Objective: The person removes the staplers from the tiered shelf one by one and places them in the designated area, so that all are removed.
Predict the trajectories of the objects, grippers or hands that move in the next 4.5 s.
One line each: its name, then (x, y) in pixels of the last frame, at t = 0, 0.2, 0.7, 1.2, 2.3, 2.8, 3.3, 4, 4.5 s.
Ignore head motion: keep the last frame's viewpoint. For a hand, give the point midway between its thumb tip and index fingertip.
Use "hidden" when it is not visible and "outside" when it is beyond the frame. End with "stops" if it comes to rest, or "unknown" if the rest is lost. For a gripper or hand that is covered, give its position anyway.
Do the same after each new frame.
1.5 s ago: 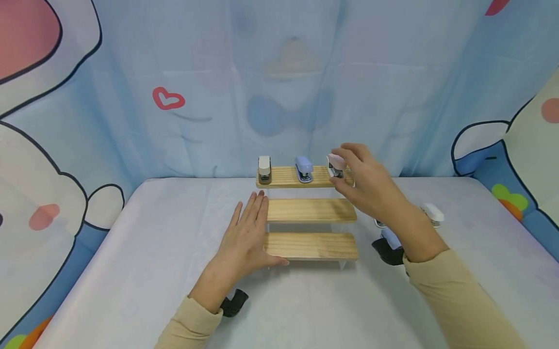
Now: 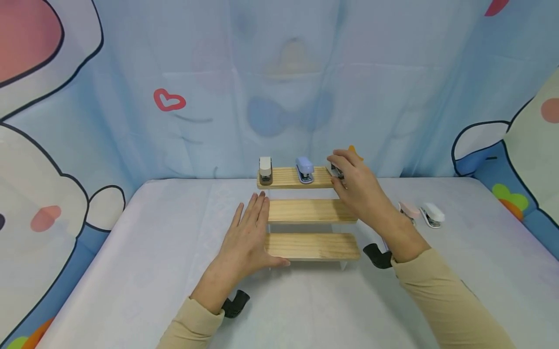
pink mini stapler: (336, 170) (337, 169) (340, 170) (350, 171) (382, 186) (393, 198) (408, 208) (420, 215) (427, 223)
right hand: (344, 169) (345, 169) (348, 168) (357, 169) (388, 184) (397, 194) (408, 203) (421, 210) (424, 220)

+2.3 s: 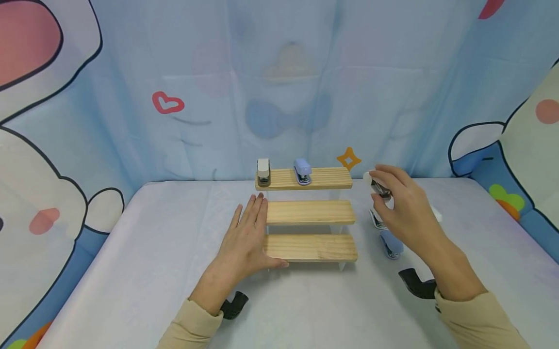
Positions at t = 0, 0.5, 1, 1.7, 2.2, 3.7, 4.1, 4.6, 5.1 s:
pink mini stapler: (379, 187) (391, 199) (405, 208) (417, 216) (424, 223) (418, 240) stops
right hand: (385, 185) (394, 195) (405, 203) (418, 210) (421, 220) (421, 238) (420, 233) (420, 230) (424, 218)

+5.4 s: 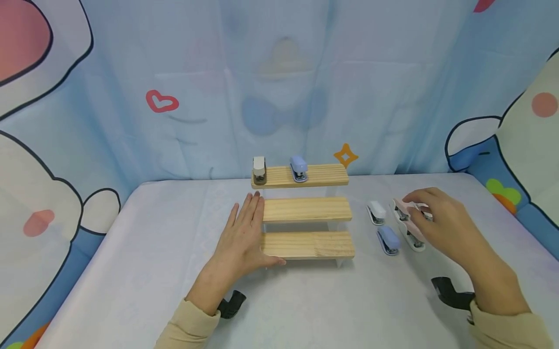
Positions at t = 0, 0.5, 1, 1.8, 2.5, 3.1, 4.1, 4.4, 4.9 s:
blue mini stapler: (299, 169) (299, 169) (299, 169) (299, 169) (299, 172) (300, 171) (324, 170) (335, 173) (351, 176)
right hand: (415, 205) (388, 191) (359, 184) (315, 171) (308, 171) (309, 171) (331, 170) (341, 172) (358, 177)

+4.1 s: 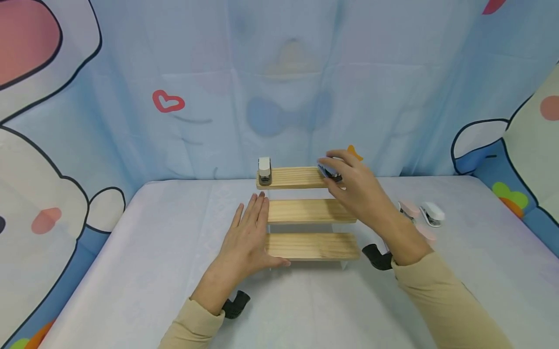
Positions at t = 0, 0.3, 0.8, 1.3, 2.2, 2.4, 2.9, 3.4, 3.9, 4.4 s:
blue mini stapler: (329, 172) (340, 174) (357, 178) (372, 186) (406, 195) (415, 197) (425, 201) (443, 208) (452, 218) (453, 229)
right hand: (336, 171) (347, 173) (364, 178) (378, 185) (411, 197) (416, 198) (428, 202) (445, 207) (450, 218) (452, 229)

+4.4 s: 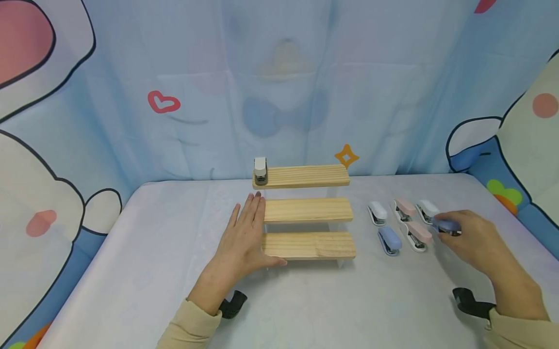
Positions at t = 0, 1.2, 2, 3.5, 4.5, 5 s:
right hand: (447, 226) (449, 230) (430, 205) (346, 178) (300, 174) (282, 168)

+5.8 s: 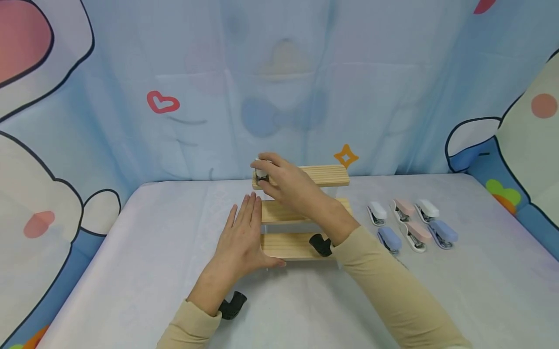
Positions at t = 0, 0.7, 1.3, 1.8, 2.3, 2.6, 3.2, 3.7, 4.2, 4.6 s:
white and olive mini stapler: (261, 173) (270, 174) (272, 175) (287, 173) (305, 176) (318, 180) (339, 188) (361, 193) (379, 207) (391, 218)
right hand: (272, 175) (281, 174) (282, 174) (297, 173) (315, 175) (326, 180) (348, 187) (370, 191) (386, 206) (397, 217)

